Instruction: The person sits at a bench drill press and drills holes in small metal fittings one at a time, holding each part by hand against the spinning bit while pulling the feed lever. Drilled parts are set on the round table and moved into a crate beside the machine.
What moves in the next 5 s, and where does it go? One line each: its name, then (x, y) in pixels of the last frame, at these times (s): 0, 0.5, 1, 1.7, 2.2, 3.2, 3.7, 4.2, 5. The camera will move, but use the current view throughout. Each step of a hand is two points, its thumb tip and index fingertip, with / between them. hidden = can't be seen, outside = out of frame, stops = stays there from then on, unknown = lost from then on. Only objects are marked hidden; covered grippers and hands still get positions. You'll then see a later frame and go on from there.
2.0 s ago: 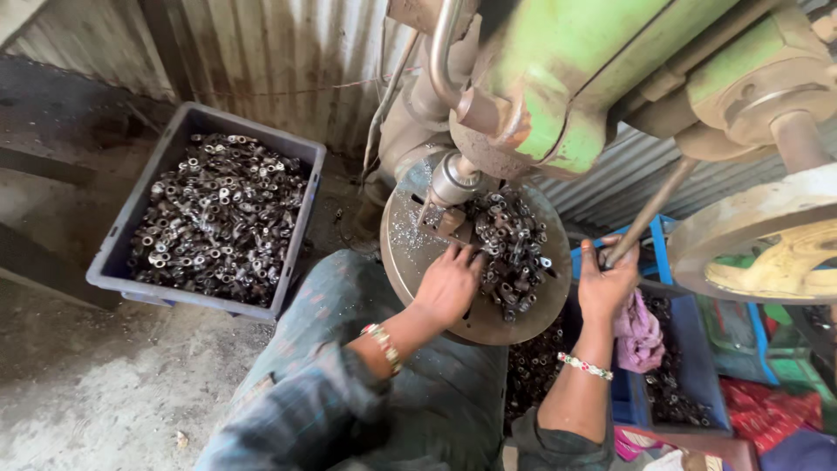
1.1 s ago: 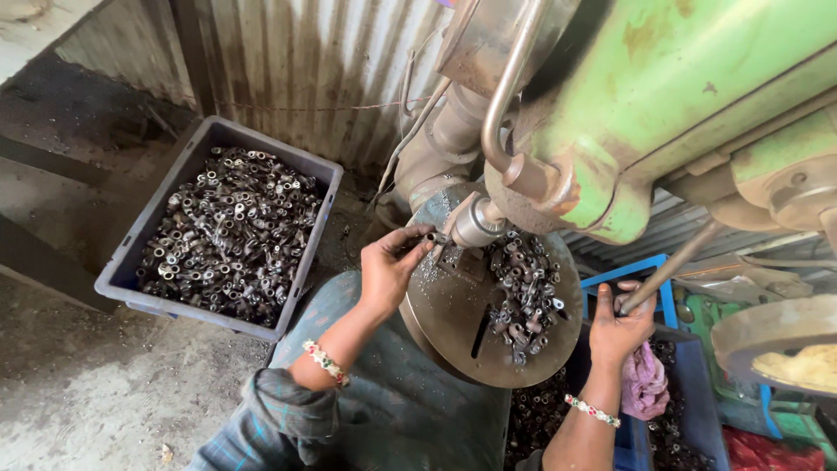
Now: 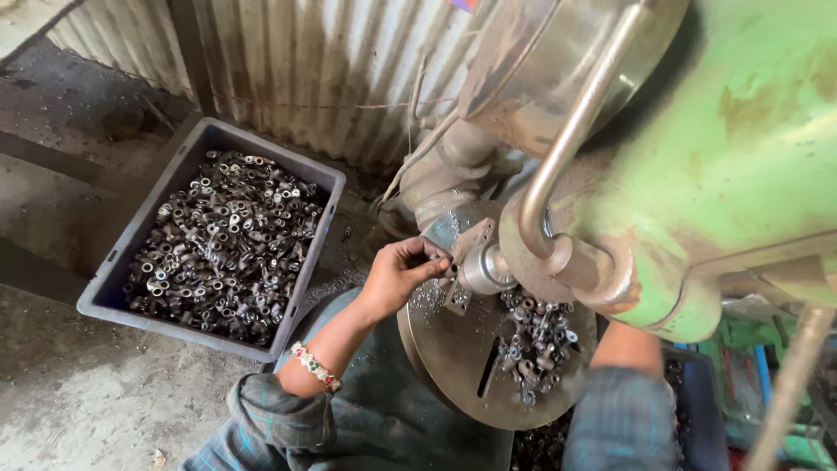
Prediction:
metal drill press feed lever: (693, 300) (692, 301) (685, 292) (679, 275) (683, 278) (680, 291) hidden hidden (688, 296)
small metal fitting: (446, 267) (432, 255) (436, 265) (426, 251) hidden hidden hidden hidden hidden
small metal fitting: hidden hidden hidden hidden hidden (436, 252) (458, 248) (447, 245) (438, 254)
left hand: (445, 264)/(444, 263) (429, 240)/(419, 256) (445, 242)/(439, 258) (416, 233)/(417, 242) (513, 337)/(516, 317) (435, 252)/(438, 244) (458, 243)/(464, 238) (447, 244)/(446, 241) (437, 240)/(429, 254)
right hand: (630, 191)/(644, 183) (626, 313)/(627, 309) (623, 296)/(622, 291) (621, 261)/(619, 261) (608, 300)/(632, 298) (609, 308)/(634, 306) (617, 250)/(622, 247) (628, 272)/(626, 271) (626, 310)/(624, 304)

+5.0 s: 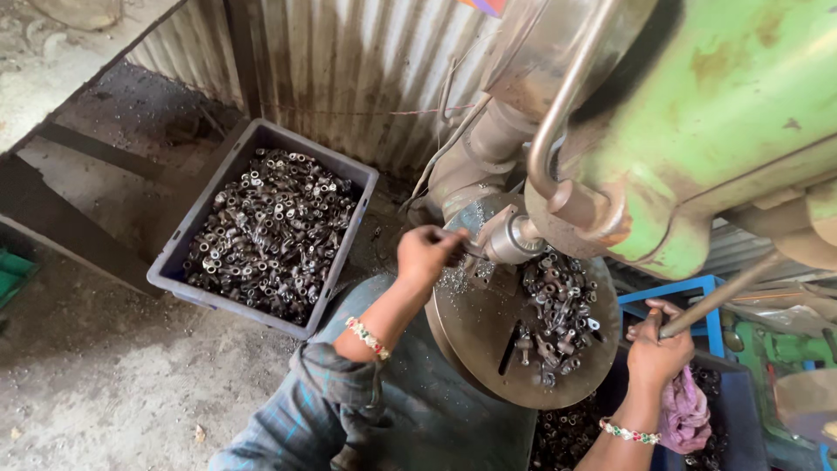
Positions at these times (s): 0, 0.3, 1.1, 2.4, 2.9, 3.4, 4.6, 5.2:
small metal fitting: (464, 246) (467, 254) (337, 201) hidden hidden hidden hidden hidden
small metal fitting: hidden hidden hidden (460, 242) (470, 243) (484, 256) (466, 251) (478, 248)
left hand: (463, 232)/(455, 247) (470, 236)/(463, 248) (327, 197)/(340, 206) (469, 243)/(460, 235) (471, 238)/(473, 235) (485, 252)/(480, 250) (463, 231)/(456, 247) (484, 237)/(472, 249)
right hand: (654, 310)/(651, 303) (657, 285)/(654, 278) (640, 317)/(646, 310) (641, 301)/(665, 303) (659, 304)/(671, 302) (668, 200)/(670, 194) (658, 313)/(651, 310) (676, 176)/(665, 187)

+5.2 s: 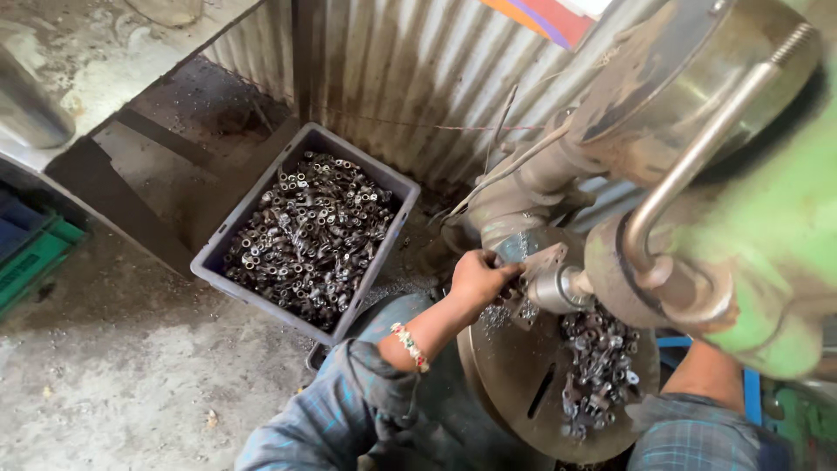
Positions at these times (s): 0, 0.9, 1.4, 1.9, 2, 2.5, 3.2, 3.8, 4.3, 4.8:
small metal fitting: (514, 277) (386, 278) hidden hidden hidden hidden hidden hidden hidden hidden
small metal fitting: hidden hidden hidden (469, 272) (489, 272) (511, 276) (511, 289) (497, 272) (502, 276) (516, 282)
left hand: (521, 267)/(507, 277) (383, 247)/(392, 256) (552, 383)/(564, 376) (480, 284)/(475, 263) (487, 286)/(487, 263) (500, 279)/(509, 268) (505, 286)/(509, 281) (491, 256)/(480, 268) (501, 259)/(491, 266) (520, 270)/(513, 278)
right hand: (734, 229)/(721, 238) (684, 369)/(688, 369) (691, 358)/(694, 360) (693, 366)/(699, 366) (692, 367)/(698, 367) (695, 365)/(701, 365) (724, 248)/(724, 242) (686, 379)/(690, 375) (686, 375)/(688, 372) (729, 241)/(731, 243)

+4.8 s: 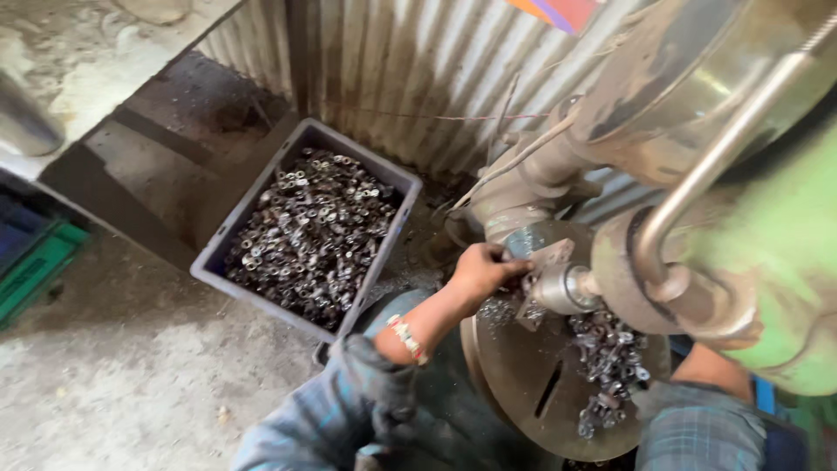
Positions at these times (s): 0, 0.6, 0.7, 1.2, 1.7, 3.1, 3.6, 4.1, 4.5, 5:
metal drill press feed lever: (787, 355) (801, 348) (781, 341) (756, 331) (783, 337) (790, 338) (787, 359) (796, 358) (804, 358) (721, 342)
small metal fitting: (522, 276) (442, 292) hidden hidden hidden hidden hidden hidden hidden hidden
small metal fitting: hidden hidden hidden hidden (448, 295) (496, 266) (503, 270) (523, 278) (472, 233) hidden
left hand: (525, 264)/(518, 272) (442, 267)/(449, 269) (501, 330)/(504, 329) (550, 411)/(567, 407) (474, 295)/(471, 284) (497, 260)/(496, 261) (507, 253)/(495, 264) (526, 264)/(510, 273) (452, 225)/(455, 228) (544, 411)/(572, 403)
right hand: (743, 229)/(745, 231) (691, 362)/(724, 368) (680, 347)/(716, 360) (673, 339)/(706, 348) (685, 345)/(716, 357) (719, 321)/(717, 318) (706, 366)/(703, 361) (744, 231)/(746, 228) (709, 351)/(709, 345) (671, 357)/(689, 350)

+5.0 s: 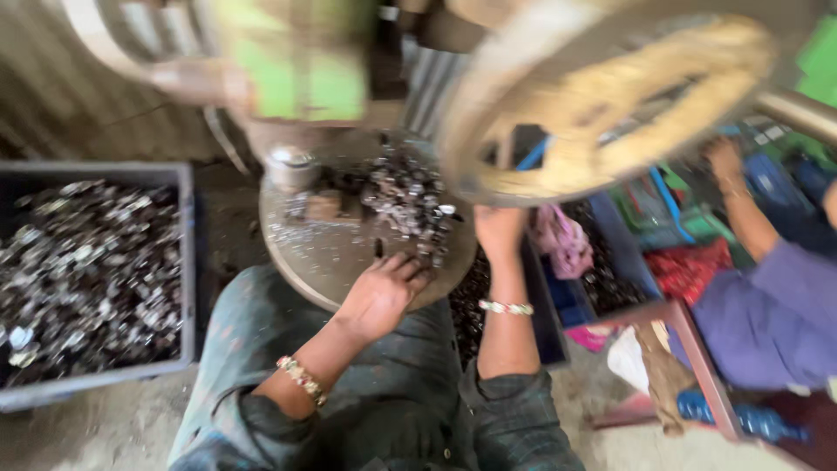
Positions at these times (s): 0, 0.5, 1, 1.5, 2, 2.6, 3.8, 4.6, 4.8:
metal drill press feed lever: (504, 154) (512, 150) (520, 145) (529, 141) (536, 144) (545, 139) (546, 140) (535, 127) (532, 124)
small metal fitting: hidden hidden (358, 254) (282, 209) (284, 197) (306, 198) (305, 202) (325, 198) (295, 200)
left hand: (410, 291)/(427, 270) (380, 287)/(401, 269) (368, 260)/(360, 240) (284, 225)/(266, 202) (289, 209)/(285, 186) (307, 211)/(306, 187) (291, 193)/(293, 209) (321, 184)/(320, 198) (273, 191)/(279, 203)
right hand: (481, 188)/(489, 175) (466, 192)/(474, 180) (482, 189)/(502, 173) (487, 182)/(502, 180) (490, 181)/(505, 178) (498, 174)/(511, 174) (507, 182)/(505, 180) (467, 57)/(466, 54) (484, 147)/(481, 146)

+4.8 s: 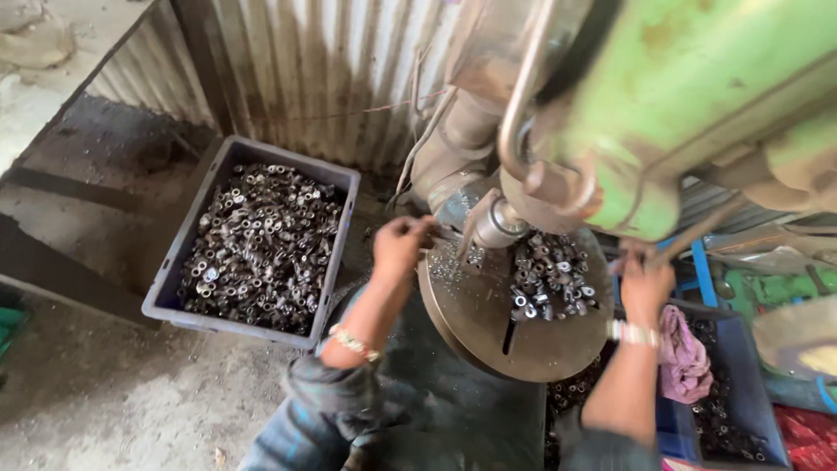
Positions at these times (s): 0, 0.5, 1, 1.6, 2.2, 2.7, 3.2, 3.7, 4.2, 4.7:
metal drill press feed lever: (693, 232) (693, 233) (699, 228) (708, 243) (713, 244) (712, 242) (711, 241) (708, 240) stops
small metal fitting: hidden hidden hidden (438, 241) (466, 234) (474, 237) (453, 236) (462, 242) (466, 235) hidden
left hand: (423, 219)/(424, 230) (505, 326)/(522, 305) (515, 302)/(533, 285) (443, 242)/(439, 231) (468, 238)/(467, 226) (470, 236)/(473, 231) (446, 216)/(439, 235) (462, 226)/(451, 242) (463, 216)/(456, 232) (464, 286)/(468, 282)
right hand: (631, 237)/(627, 235) (628, 263)/(648, 260) (630, 260)/(650, 257) (638, 268)/(659, 265) (648, 255)/(665, 255) (649, 153)/(656, 152) (647, 274)/(645, 269) (646, 225)/(647, 228) (638, 186)/(635, 194) (632, 273)/(651, 272)

